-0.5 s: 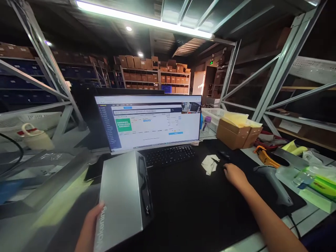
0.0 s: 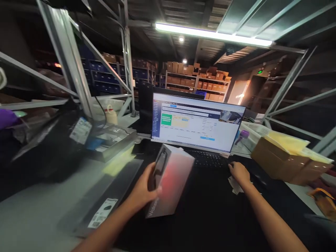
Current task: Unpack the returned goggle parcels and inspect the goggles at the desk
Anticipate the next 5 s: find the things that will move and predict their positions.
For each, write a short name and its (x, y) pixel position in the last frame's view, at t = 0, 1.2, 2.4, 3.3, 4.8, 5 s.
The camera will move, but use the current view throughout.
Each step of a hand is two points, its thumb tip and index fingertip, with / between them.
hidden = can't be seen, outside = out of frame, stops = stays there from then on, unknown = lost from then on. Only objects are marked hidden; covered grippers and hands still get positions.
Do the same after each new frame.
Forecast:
silver goggle box sleeve: (169, 181) (189, 194) (160, 199) (144, 172) (144, 168) (144, 168)
silver inner box tray: hidden (229, 196) (221, 204) (212, 207) outside outside
left hand: (161, 188)/(157, 164) (171, 214)/(182, 179) (134, 228)/(125, 184) (142, 175)/(145, 143) outside outside
right hand: (224, 163)/(225, 163) (235, 200)/(243, 209) (238, 214)/(231, 186) (231, 195)/(223, 210) (216, 236)/(207, 215) (211, 231)/(203, 208)

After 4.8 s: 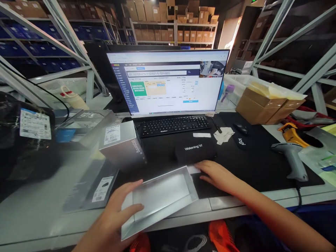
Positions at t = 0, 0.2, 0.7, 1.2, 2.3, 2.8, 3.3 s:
silver inner box tray: (158, 201) (152, 203) (152, 203) (179, 183) (182, 187) (182, 187) (183, 184)
white instruction card packet: (194, 169) (191, 168) (196, 170) (185, 177) (184, 185) stops
small flat white packet: (202, 135) (202, 135) (202, 135) (202, 135) (200, 134) (202, 134) (201, 122)
left hand: (137, 219)/(143, 209) (131, 222)/(136, 211) (130, 223)/(136, 210) (158, 207)/(158, 170) (158, 198)/(159, 186) (160, 203)/(159, 184) (160, 207)/(159, 183)
right hand: (202, 178)/(194, 167) (198, 176)/(191, 162) (202, 158)/(197, 157) (192, 168)/(194, 170) (206, 133)/(207, 131) (209, 132)/(210, 131) (208, 126)/(206, 124)

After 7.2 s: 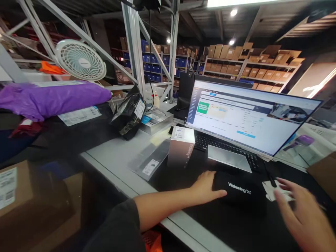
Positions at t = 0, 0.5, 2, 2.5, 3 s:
black zippered goggle case: (239, 191) (234, 181) (221, 172) (236, 178) (227, 165)
left hand: (227, 196)/(219, 174) (219, 183)/(203, 156) (213, 182)/(213, 157) (234, 184)/(229, 164) (223, 153)/(229, 158)
right hand: (268, 191)/(267, 182) (243, 199)/(254, 186) (258, 201)/(248, 204) (249, 228)/(240, 226) unknown

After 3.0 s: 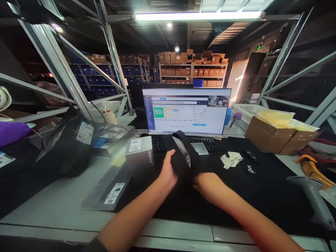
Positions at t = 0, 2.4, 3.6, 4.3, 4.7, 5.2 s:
black zippered goggle case: (182, 158) (193, 175) hidden hidden hidden hidden
grey drawstring pouch: (182, 150) (214, 152) (174, 161) (179, 163) stops
left hand: (176, 149)/(184, 151) (190, 173)/(192, 152) (173, 165)/(169, 157) (183, 173)/(174, 155) (178, 172)/(183, 166) (176, 171)/(168, 168)

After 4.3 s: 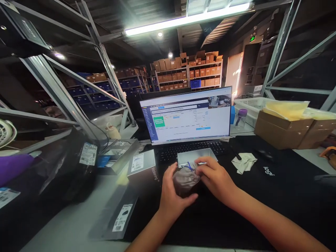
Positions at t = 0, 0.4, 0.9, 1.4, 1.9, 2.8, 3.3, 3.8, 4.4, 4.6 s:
grey drawstring pouch: (186, 179) (185, 182) (186, 179) (184, 180) (187, 181) (185, 178) (188, 178) (189, 182) (196, 163) (192, 164)
left hand: (192, 189)/(179, 171) (186, 190)/(190, 183) (183, 190)/(174, 187) (183, 188)/(177, 168) (184, 186)/(180, 172) (181, 186)/(173, 168) (183, 186)/(176, 169) (185, 187)/(178, 171) (172, 174)/(177, 164) (174, 169)/(180, 168)
right hand: (204, 173)/(198, 176) (198, 182)/(191, 183) (200, 174)/(194, 175) (194, 191)/(191, 193) (195, 180)/(194, 181) (198, 182)/(196, 186) (205, 172)/(197, 159) (203, 179)/(195, 174) (211, 158)/(209, 158) (207, 163)/(204, 163)

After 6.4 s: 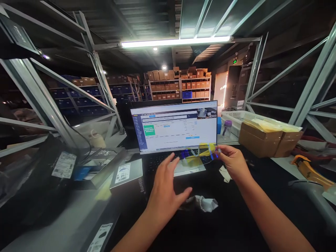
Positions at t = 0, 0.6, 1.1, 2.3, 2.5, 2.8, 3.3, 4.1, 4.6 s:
grey drawstring pouch: (200, 204) (200, 204) (200, 204) (185, 207) (184, 207) (193, 204) stops
goggles with mirrored lens: (201, 153) (189, 165) (186, 153) (160, 146) (161, 147) (167, 150) (199, 158) (191, 171) (183, 164)
white protective strip: hidden (192, 184) (184, 171) (196, 161) (198, 162) (197, 197) stops
left hand: (189, 188)/(182, 162) (190, 176)/(185, 175) (176, 160)/(174, 167) (155, 150)/(157, 154) (157, 151)/(159, 155) (162, 153)/(165, 159) (184, 178)/(184, 171) (183, 175)/(186, 162) (177, 168)/(177, 159)
right hand: (213, 152)/(213, 149) (198, 161)/(201, 158) (204, 158)/(207, 152) (193, 206)/(193, 211) (191, 204)/(189, 204) (192, 184)/(182, 174) (216, 153)/(210, 153) (208, 161)/(202, 163) (232, 161)/(233, 160)

